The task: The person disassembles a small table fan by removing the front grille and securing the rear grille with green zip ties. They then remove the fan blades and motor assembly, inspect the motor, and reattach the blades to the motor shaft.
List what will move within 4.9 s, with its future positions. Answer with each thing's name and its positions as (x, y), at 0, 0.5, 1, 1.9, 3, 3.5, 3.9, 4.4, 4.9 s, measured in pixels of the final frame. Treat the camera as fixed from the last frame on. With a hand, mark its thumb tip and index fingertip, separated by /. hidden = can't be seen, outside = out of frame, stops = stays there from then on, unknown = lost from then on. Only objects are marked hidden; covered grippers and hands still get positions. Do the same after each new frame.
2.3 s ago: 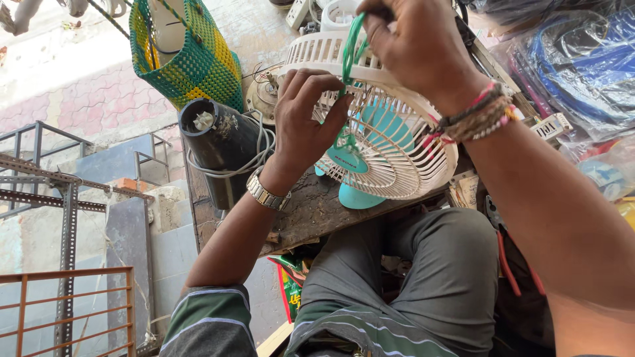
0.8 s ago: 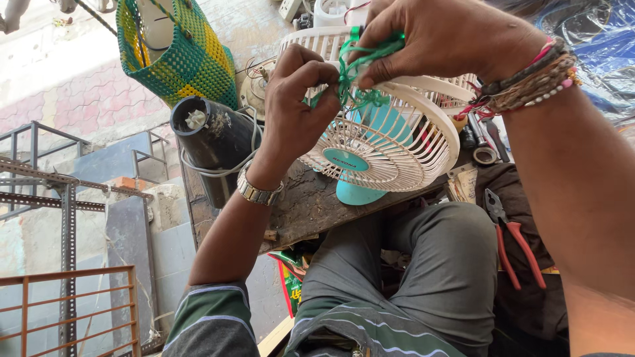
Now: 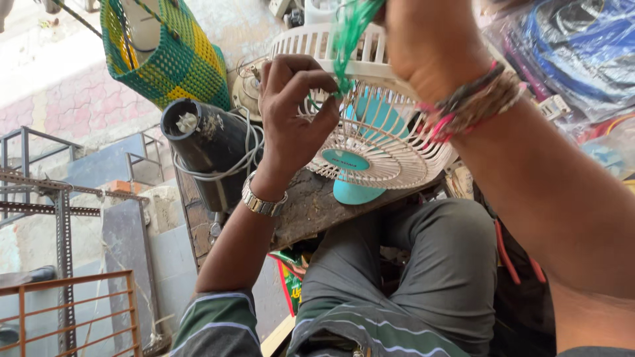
white front grille with teal cap: (359, 139) (366, 137) (363, 133) (351, 133) (173, 185) (192, 143) (209, 103) (235, 44) (235, 44)
green plastic tie string: (348, 40) (371, 38) (362, 30) hidden (474, 113) (472, 111) (479, 108) (480, 89) (468, 109)
green-handled screwdriver: hidden hidden hidden hidden (511, 113) (520, 110) (521, 106) (477, 104) (449, 126)
left hand: (339, 94)/(334, 86) (345, 90)/(349, 79) (356, 110)/(336, 98) (337, 135)/(309, 107) (135, 177)/(111, 148) unknown
right hand: (343, 53)/(353, 31) (366, 23)/(375, 13) outside (449, 35)/(453, 42) (483, 120)/(489, 105) (485, 116)/(505, 98) (495, 116)/(509, 96) (466, 125)/(471, 110) (446, 138)/(454, 126)

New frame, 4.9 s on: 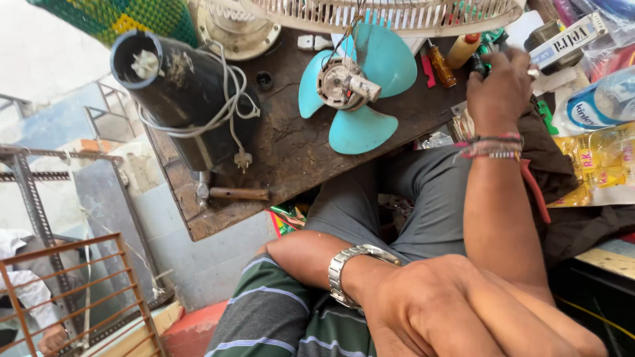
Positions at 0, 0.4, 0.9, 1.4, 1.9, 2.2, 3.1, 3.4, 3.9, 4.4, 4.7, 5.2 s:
fan motor with teal blades: (345, 84) (345, 84) (345, 84) (351, 85) (345, 82) (368, 57) (377, 70) (380, 71) (384, 70) (380, 73) stops
green-handled screwdriver: (480, 61) (503, 58) stops
left hand: outside outside (376, 144)/(358, 129) (373, 111)/(304, 71) (370, 98)/(301, 60) (385, 81)/(320, 33) (387, 93)/(337, 42) (388, 94)/(338, 44) (389, 91)/(340, 44) (384, 99)/(362, 56) (380, 103)/(372, 57) (381, 103)/(348, 35)
right hand: (474, 77)/(485, 61) (442, 81)/(446, 80) (422, 89)/(426, 79) (394, 81)/(389, 77) (396, 74)/(389, 78) (410, 80)/(417, 56) (395, 89)/(409, 69) (392, 90)/(413, 58) (393, 82)/(409, 51) (391, 92)/(396, 65) (388, 105)/(386, 56) (381, 120)/(365, 60)

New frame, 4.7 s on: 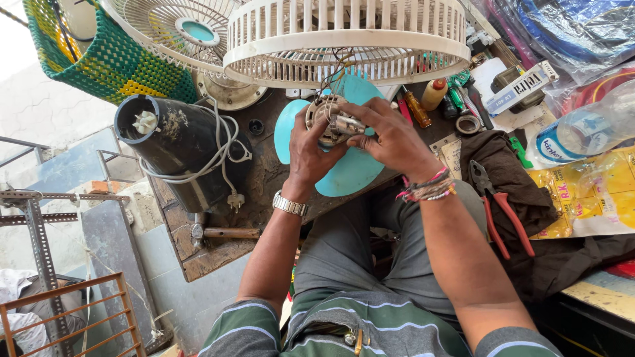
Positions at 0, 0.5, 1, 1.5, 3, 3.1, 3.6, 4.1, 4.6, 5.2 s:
fan motor with teal blades: (330, 121) (328, 119) (329, 121) (330, 123) (333, 115) (334, 115) (335, 117) (337, 117) (337, 118) (331, 140)
left hand: (347, 143)/(334, 107) (347, 144)/(312, 90) (339, 150)/(312, 90) (339, 153)/(314, 86) (350, 141)/(306, 84) (351, 141)/(312, 84) (350, 144)/(331, 87) (349, 143)/(330, 84) (355, 144)/(318, 83) (348, 158)/(307, 109)
right hand: (349, 146)/(341, 106) (344, 158)/(324, 110) (343, 169)/(331, 115) (347, 174)/(335, 123) (370, 133)/(348, 114) (366, 134)/(352, 110) (352, 78)/(359, 56) (380, 62)/(372, 52) (379, 68)/(375, 60) (380, 105)/(375, 97)

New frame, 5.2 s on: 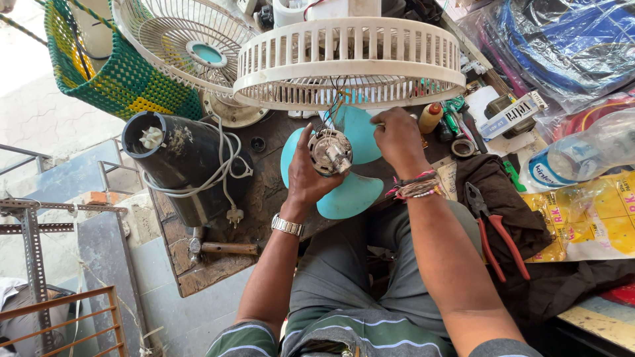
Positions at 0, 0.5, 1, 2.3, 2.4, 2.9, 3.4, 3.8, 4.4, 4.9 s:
white fan body with rear grille: (349, 64) (349, 64) (349, 64) (349, 64) (349, 64) (349, 64) (349, 64) (366, 65) (354, 51) (354, 51)
fan motor with teal blades: (330, 153) (337, 152) (328, 118) (339, 114) (337, 109) (340, 133) (334, 149) (342, 150) (338, 139) (338, 139)
left hand: (346, 171)/(308, 123) (344, 175)/(320, 122) (346, 139)/(298, 102) (357, 122)/(302, 65) (352, 121)/(300, 65) (358, 136)/(303, 96) (354, 158)/(304, 129) (357, 180)/(324, 123) (334, 88)/(327, 81) (331, 90)/(329, 89)
right hand: (378, 121)/(373, 113) (351, 100)/(350, 95) (370, 81)/(367, 78) (399, 135)/(404, 126) (399, 138)/(405, 129) (393, 142)/(405, 127) (443, 92)/(490, 60) (446, 81)/(465, 62) (366, 87)/(363, 78) (343, 93)/(342, 80)

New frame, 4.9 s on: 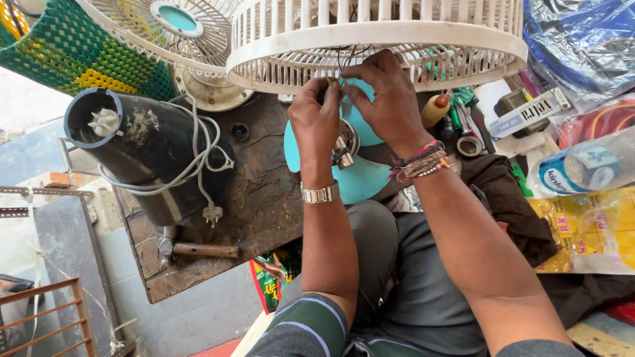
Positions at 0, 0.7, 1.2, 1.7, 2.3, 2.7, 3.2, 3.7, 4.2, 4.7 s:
left hand: (335, 84)/(332, 82) (337, 81)/(333, 77) (342, 85)/(340, 82) (347, 89)/(346, 84) (342, 85)/(340, 82) (335, 82)/(333, 79) (338, 86)/(332, 82) (331, 100)/(312, 94) (357, 168)/(284, 128) (372, 156)/(319, 130)
right hand: (351, 90)/(350, 74) (351, 83)/(350, 67) (359, 88)/(363, 75) (356, 87)/(360, 83) (361, 81)/(365, 77) (352, 86)/(351, 88) (363, 90)/(359, 90) (367, 88)/(369, 88) (366, 83)/(368, 83) (377, 82)/(378, 81)

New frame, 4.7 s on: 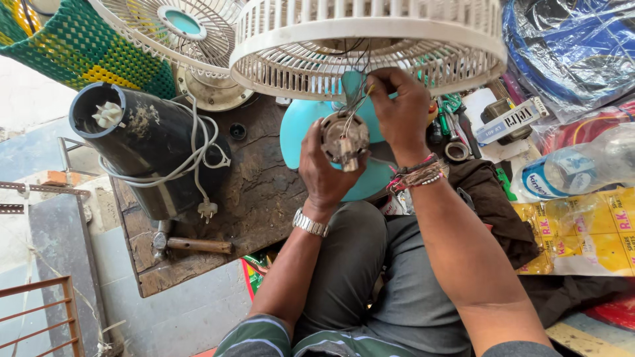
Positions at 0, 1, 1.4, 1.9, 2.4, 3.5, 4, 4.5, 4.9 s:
white fan body with rear grille: (367, 40) (386, 35) (353, 29) (367, 23) stops
fan motor with teal blades: (343, 139) (327, 129) (344, 105) (339, 106) (350, 107) stops
left hand: (365, 151)/(315, 122) (352, 141)/(295, 110) (373, 123)/(309, 88) (361, 121)/(309, 97) (336, 111)/(291, 77) (343, 63)/(337, 60) (349, 70)/(345, 65) (316, 80)/(309, 82) (350, 71)/(342, 68)
right hand: (371, 80)/(372, 78) (465, 58)/(510, 21) (454, 72)/(477, 36) (456, 73)/(481, 34) (462, 80)/(478, 75) (368, 56)/(372, 61) (371, 66)/(368, 71) (374, 92)/(372, 87) (385, 70)/(386, 63)

